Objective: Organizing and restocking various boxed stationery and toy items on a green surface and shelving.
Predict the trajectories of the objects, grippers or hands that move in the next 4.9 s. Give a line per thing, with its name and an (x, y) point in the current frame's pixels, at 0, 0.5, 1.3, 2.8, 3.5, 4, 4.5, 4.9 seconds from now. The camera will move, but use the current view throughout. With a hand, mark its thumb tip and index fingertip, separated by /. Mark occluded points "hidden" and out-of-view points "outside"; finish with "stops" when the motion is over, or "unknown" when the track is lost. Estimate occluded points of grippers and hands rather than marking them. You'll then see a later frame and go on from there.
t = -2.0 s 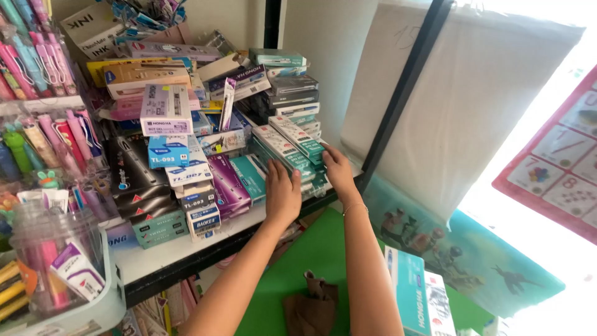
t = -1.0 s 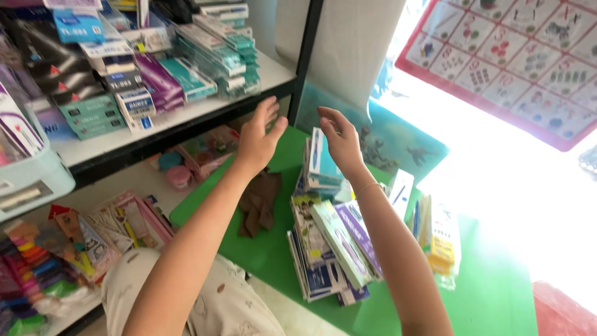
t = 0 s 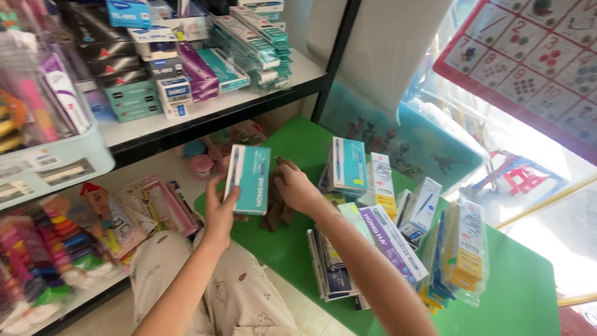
brown cloth: (278, 201) (287, 195) (272, 200) (259, 217) (285, 193) (287, 197) (237, 193) (239, 187)
teal and white pen box: (248, 179) (238, 208) (240, 208) (268, 199) (259, 204) (255, 198) (267, 175) (268, 173)
left hand: (237, 187)/(225, 177) (218, 201)/(218, 195) (245, 233)/(210, 185) (252, 231)/(232, 181) (265, 228)/(243, 177) (254, 216)/(243, 187) (230, 195)/(230, 184) (234, 196)/(233, 177)
right hand: (276, 179)/(277, 170) (280, 189)/(287, 181) (257, 194)/(260, 183) (245, 217)/(252, 207) (269, 200)/(277, 190) (281, 189)/(288, 182) (230, 187)/(236, 170) (236, 182)/(246, 172)

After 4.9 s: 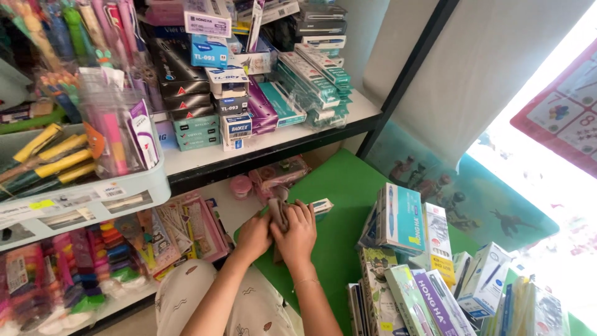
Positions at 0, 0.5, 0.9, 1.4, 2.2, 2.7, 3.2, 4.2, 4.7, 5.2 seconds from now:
brown cloth: (278, 217) (279, 213) (275, 214) (283, 223) (297, 227) (292, 228) (312, 220) (315, 203) (319, 231) (322, 242)
teal and white pen box: (312, 209) (314, 211) (314, 209) (307, 223) (313, 228) (313, 227) (280, 234) (286, 219) (281, 214) (285, 200)
left hand: (275, 229)/(275, 209) (276, 226)/(279, 213) (272, 229)/(276, 218) (267, 214)/(271, 209) (268, 213)/(271, 213) (268, 216)/(273, 217) (273, 222)/(267, 215) (280, 226)/(277, 216) (261, 221)/(261, 209) (258, 196)/(256, 188)
right hand: (281, 218)/(292, 208) (278, 222)/(288, 209) (279, 219)/(288, 209) (272, 248)/(274, 225) (278, 247)/(287, 223) (276, 259)/(280, 232) (294, 228)/(301, 214) (312, 204)/(318, 192) (321, 220)/(334, 213) (306, 190)/(316, 179)

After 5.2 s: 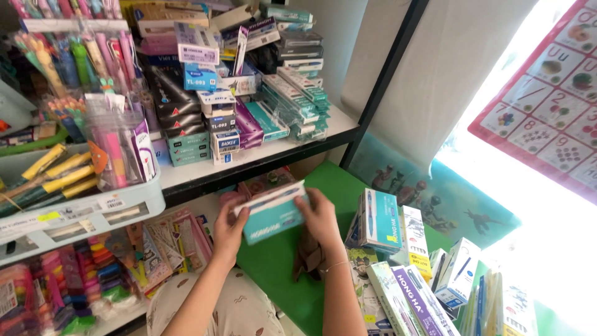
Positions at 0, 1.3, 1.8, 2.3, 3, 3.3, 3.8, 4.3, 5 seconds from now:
brown cloth: (308, 254) (308, 254) (308, 254) (308, 254) (308, 254) (308, 254) (318, 226) (285, 236) (266, 245)
teal and white pen box: (272, 213) (263, 115) stops
teal and white pen box with yellow sticker: (382, 218) (382, 218) (382, 218) (382, 218) (373, 208) (310, 218) (266, 245) (265, 259) (282, 252)
left hand: (248, 212)/(246, 205) (287, 156)/(271, 139) (261, 145)/(264, 146) (312, 190)/(315, 185) (359, 225)/(354, 199) (282, 216)/(282, 207) (243, 234)/(249, 233) (268, 292)/(253, 234) (265, 279)/(245, 223)
right hand: (292, 202)/(300, 193) (285, 127)/(278, 145) (291, 134)/(282, 153) (339, 177)/(332, 186) (365, 229)/(385, 212) (307, 241)/(321, 224) (302, 243)/(318, 216) (269, 249)/(279, 238) (259, 259)/(265, 251)

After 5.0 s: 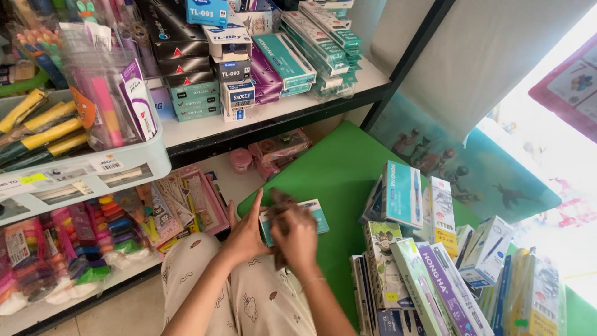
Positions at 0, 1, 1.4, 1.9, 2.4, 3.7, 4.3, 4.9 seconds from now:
brown cloth: (282, 213) (325, 200) (271, 185) (272, 186) (275, 184) (294, 170) (306, 213) (325, 182)
teal and white pen box with yellow sticker: (298, 221) (287, 212) (308, 192) (311, 191) (313, 194) (271, 194) (286, 202) (292, 205)
left hand: (277, 244)/(258, 187) (281, 220)/(275, 206) (266, 207)/(264, 186) (263, 205)/(263, 189) (267, 209)/(268, 185) (278, 203)/(273, 192) (286, 203)/(282, 175) (281, 216)/(276, 198)
right hand: (273, 225)/(279, 217) (324, 203)/(330, 200) (262, 194)/(273, 189) (266, 193)/(275, 189) (266, 194)/(275, 189) (285, 180)/(293, 175) (305, 203)/(310, 197) (314, 192)/(319, 188)

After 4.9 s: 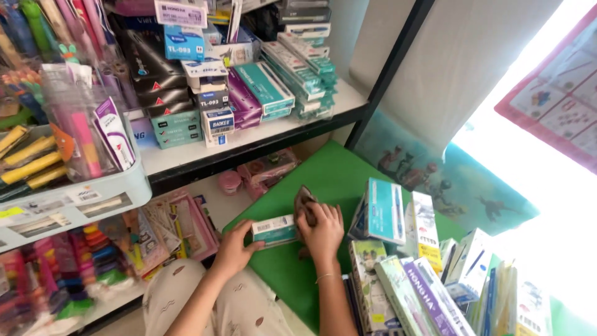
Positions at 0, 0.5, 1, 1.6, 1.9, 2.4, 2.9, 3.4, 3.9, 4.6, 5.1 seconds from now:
brown cloth: (305, 207) (300, 207) (295, 204) (307, 213) (312, 211) (253, 211) (270, 215) (273, 233) (290, 248) (290, 242) (290, 242)
teal and white pen box with yellow sticker: (275, 231) (272, 231) (270, 233) (279, 228) (279, 227) (257, 240) (247, 225) (247, 232) (263, 219) (268, 83) (263, 81)
left hand: (266, 242)/(260, 224) (263, 244)/(258, 227) (262, 246)/(257, 226) (264, 249)/(255, 228) (262, 247)/(253, 230) (254, 232)/(251, 215) (256, 233)/(249, 219) (248, 227)/(242, 212) (262, 227)/(257, 215) (280, 119)/(287, 100) (267, 110)/(268, 90)
right hand: (297, 216)/(302, 212) (294, 211)/(297, 208) (288, 210)/(293, 206) (318, 201)/(314, 199) (328, 201)/(320, 198) (239, 211)/(251, 203) (253, 211)/(260, 205) (272, 204)/(268, 205) (295, 217)/(301, 203) (302, 95)/(298, 82) (283, 104)/(293, 95)

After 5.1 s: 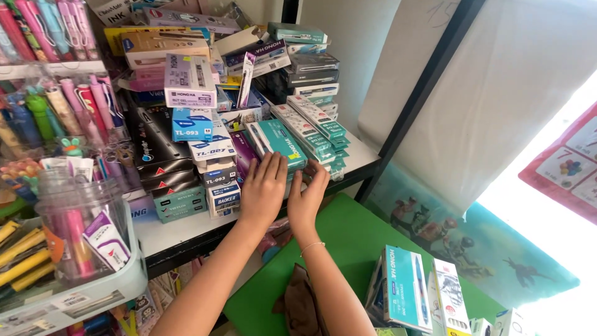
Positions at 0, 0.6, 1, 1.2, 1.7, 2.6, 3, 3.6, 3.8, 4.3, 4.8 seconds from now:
brown cloth: (298, 303) (298, 303) (298, 303) (298, 303) (298, 303) (298, 303) (298, 303) (324, 298) (312, 295) (302, 305) (309, 294)
teal and white pen box: (408, 287) (408, 287) (408, 287) (408, 287) (408, 287) (409, 275) (350, 275) (270, 328) (281, 323) (280, 326) (281, 328)
left hand: (281, 177)/(282, 157) (278, 175)/(278, 151) (289, 189)/(288, 164) (298, 198)/(290, 173) (338, 283)/(336, 271) (406, 303)/(389, 276) (330, 294)/(321, 277) (235, 315)/(248, 311) (277, 320)/(266, 300) outside/(254, 293) outside/(256, 294)
right hand: (297, 171)/(308, 160) (292, 180)/(297, 160) (302, 185)/(307, 168) (309, 190)/(316, 175) (367, 256)/(367, 237) (411, 302)/(427, 282) (359, 327)/(372, 291) (314, 318)/(327, 297) (300, 316)/(309, 299) (284, 327)/(286, 323) (293, 313)/(295, 308)

